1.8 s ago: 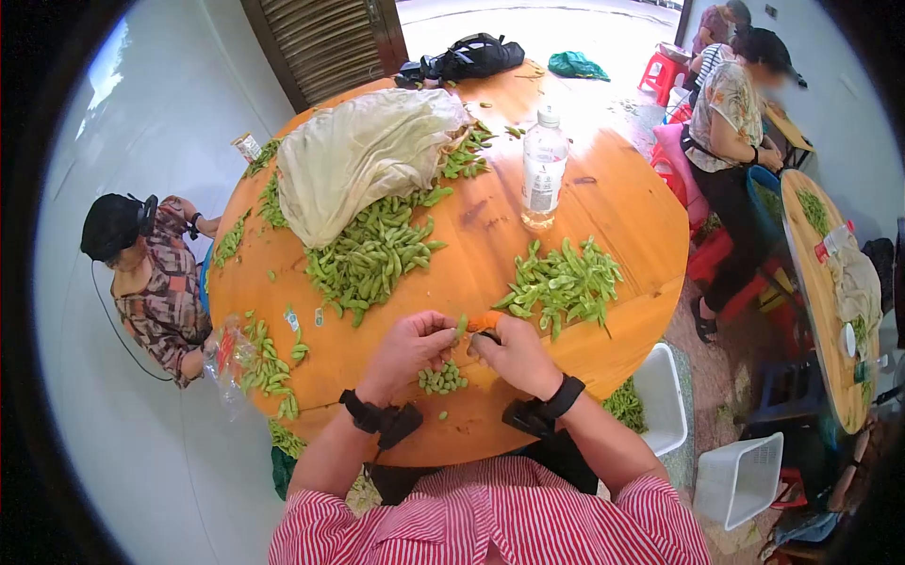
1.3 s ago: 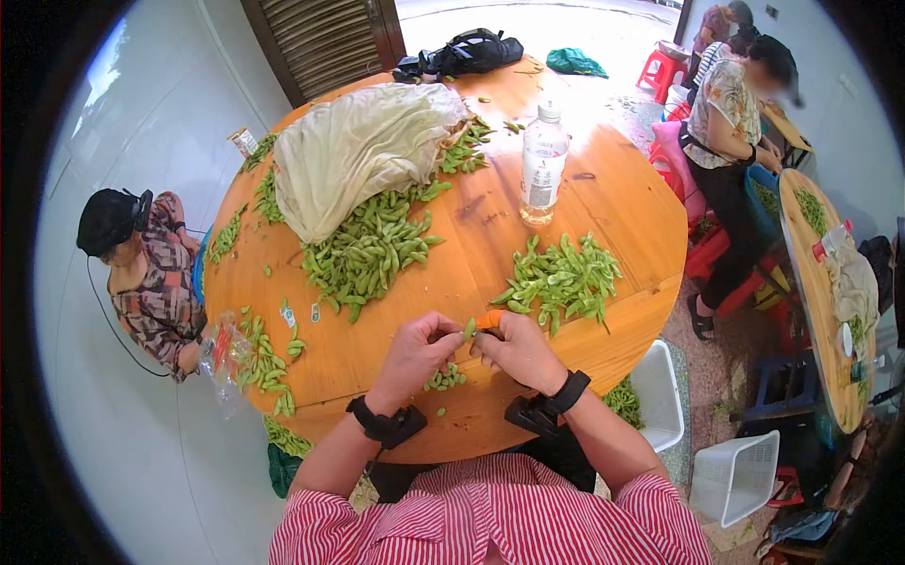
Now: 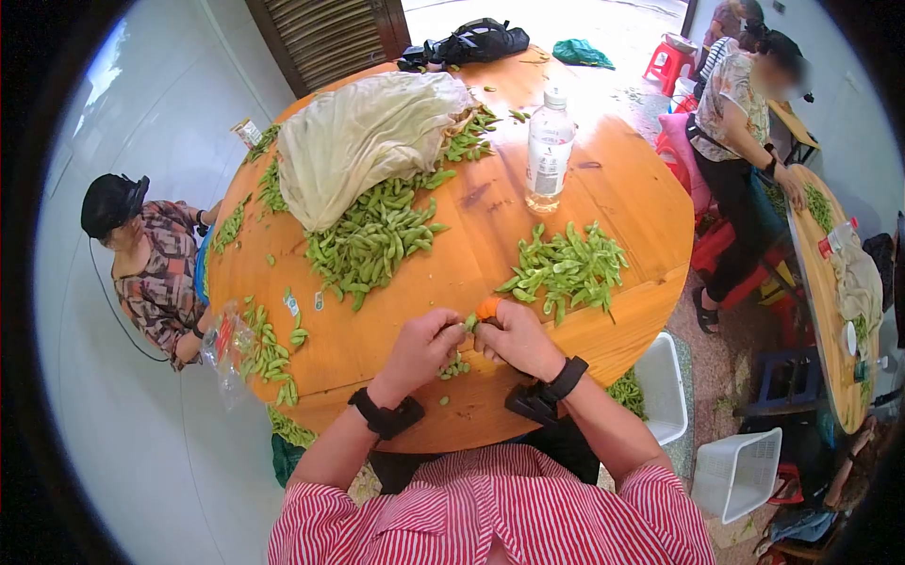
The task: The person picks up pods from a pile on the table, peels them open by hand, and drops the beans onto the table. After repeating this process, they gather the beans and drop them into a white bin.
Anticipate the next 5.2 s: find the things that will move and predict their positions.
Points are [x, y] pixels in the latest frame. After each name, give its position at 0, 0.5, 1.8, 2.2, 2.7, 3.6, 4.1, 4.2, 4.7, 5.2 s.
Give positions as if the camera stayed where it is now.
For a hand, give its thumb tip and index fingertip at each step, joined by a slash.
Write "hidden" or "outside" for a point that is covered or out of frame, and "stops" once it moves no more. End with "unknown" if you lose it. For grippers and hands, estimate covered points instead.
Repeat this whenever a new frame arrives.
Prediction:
small black-handled knife: [491, 322] [487, 316] [505, 304] [507, 311] [508, 318] [488, 328] [491, 323] [496, 320] [498, 333] [494, 328]
green soybean pod: hidden hidden hidden hidden hidden [420, 275] [433, 285] [447, 297] [471, 323] [476, 326]
left hand: [462, 329]/[460, 333] [454, 319]/[458, 335] [437, 326]/[445, 321] [430, 268]/[429, 247] [433, 284]/[414, 277] [418, 283]/[406, 279] [425, 293]/[422, 286] [442, 306]/[443, 302] [466, 331]/[463, 328] [469, 334]/[461, 330]
right hand: [480, 325]/[479, 330] [476, 327]/[478, 329] [495, 306]/[501, 304] [547, 289]/[543, 277] [505, 318]/[502, 309] [483, 332]/[479, 321] [483, 325]/[478, 314] [484, 321]/[480, 312] [480, 327]/[473, 329] [483, 329]/[481, 325]

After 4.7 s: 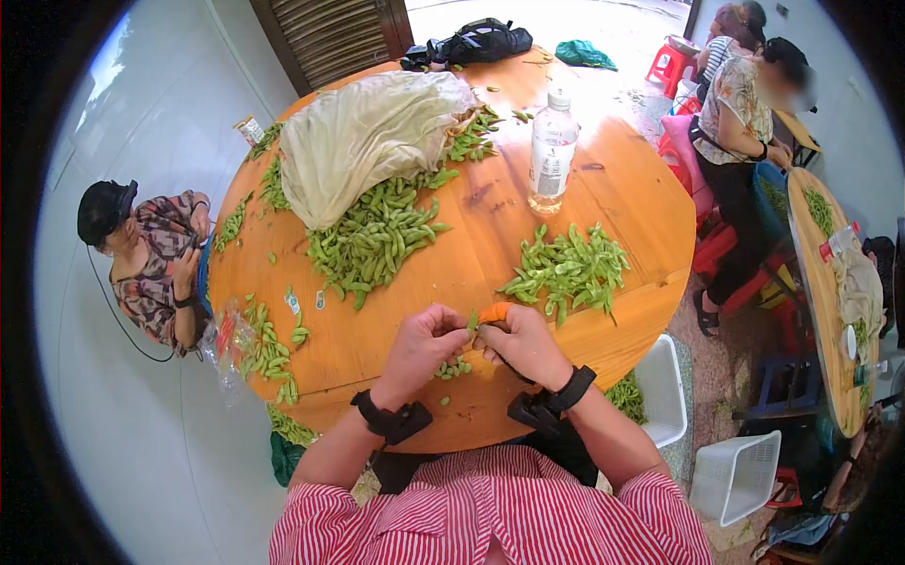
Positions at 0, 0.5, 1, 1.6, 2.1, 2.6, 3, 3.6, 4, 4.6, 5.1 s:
small black-handled knife: [499, 333] [496, 328] [498, 330] [506, 365] [504, 368] [499, 369] [488, 333] [500, 367] [503, 370] [502, 356] [490, 345]
left hand: [467, 331]/[465, 329] [470, 334]/[463, 331] [466, 342]/[463, 335] [463, 342]/[462, 344] [460, 341]/[458, 328] [459, 340]/[458, 329] [457, 339]/[461, 325] [456, 336]/[458, 331] [457, 337]/[457, 331] [455, 318]/[464, 320] [457, 319]/[460, 325]
right hand: [482, 328]/[475, 330] [485, 330]/[483, 326] [486, 333]/[483, 335] [482, 338]/[476, 345] [475, 335]/[470, 340] [474, 335]/[469, 341] [475, 333]/[470, 338] [471, 332]/[469, 336] [471, 331]/[469, 336] [474, 320]/[469, 323] [463, 322]/[462, 323]

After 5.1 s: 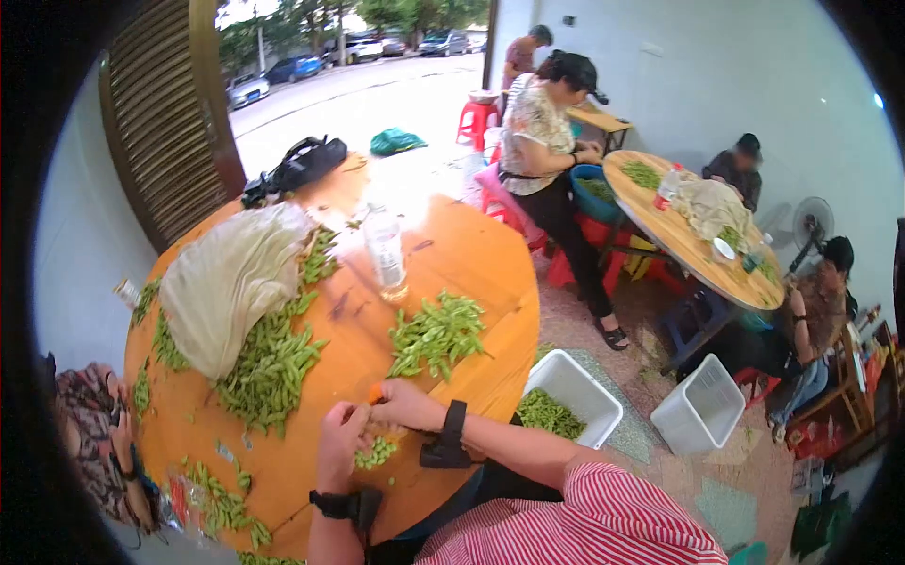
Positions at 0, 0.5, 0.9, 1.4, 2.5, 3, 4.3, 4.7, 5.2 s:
small black-handled knife: [401, 417] [388, 414] [379, 412] [382, 407] [410, 430] hidden [364, 374] [370, 374] [366, 389]
left hand: [364, 406]/[369, 412] [366, 416]/[365, 424] [361, 422]/[362, 423] [359, 426]/[356, 421] [358, 416]/[355, 416] [359, 420]/[362, 416] [319, 385]/[306, 376] [306, 377]/[288, 371] [296, 375]/[288, 371]
right hand: [370, 409]/[370, 412] [371, 421]/[377, 422] [372, 423]/[368, 419] [372, 419]/[370, 420] [369, 412]/[380, 419] [369, 414]/[373, 418] [338, 341]/[327, 335] [347, 347]/[336, 344] [340, 375]/[334, 375]

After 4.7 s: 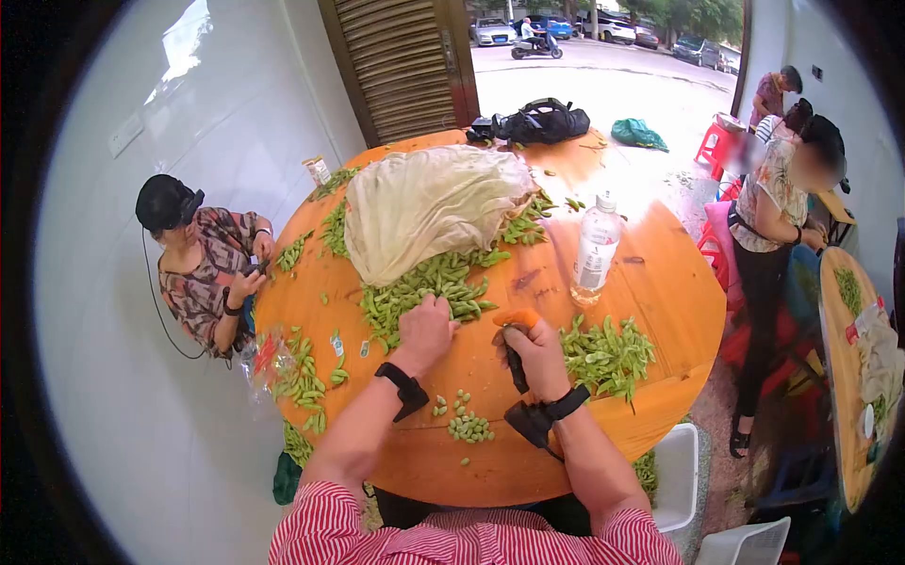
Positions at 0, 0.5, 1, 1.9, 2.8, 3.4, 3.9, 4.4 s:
small black-handled knife: [515, 366] [503, 375] [498, 360] [500, 379] [499, 385] [492, 362] [495, 360] [507, 413]
green soybean pod: hidden hidden [470, 338] [472, 357] [471, 355] [473, 359] [478, 359] [474, 374]
left hand: [455, 328]/[441, 314] [446, 322]/[441, 314] [459, 346]/[464, 343] [464, 366]/[464, 357] [466, 364]/[464, 358] [470, 367]/[465, 363] [473, 372]/[467, 367] [472, 391]/[465, 382]
right hand: [508, 329]/[500, 320] [487, 349]/[481, 345] [485, 360]/[476, 355] [484, 362]/[477, 360] [482, 360]/[475, 359] [483, 361]/[478, 364] [487, 361]/[485, 367] [481, 377]/[477, 383]

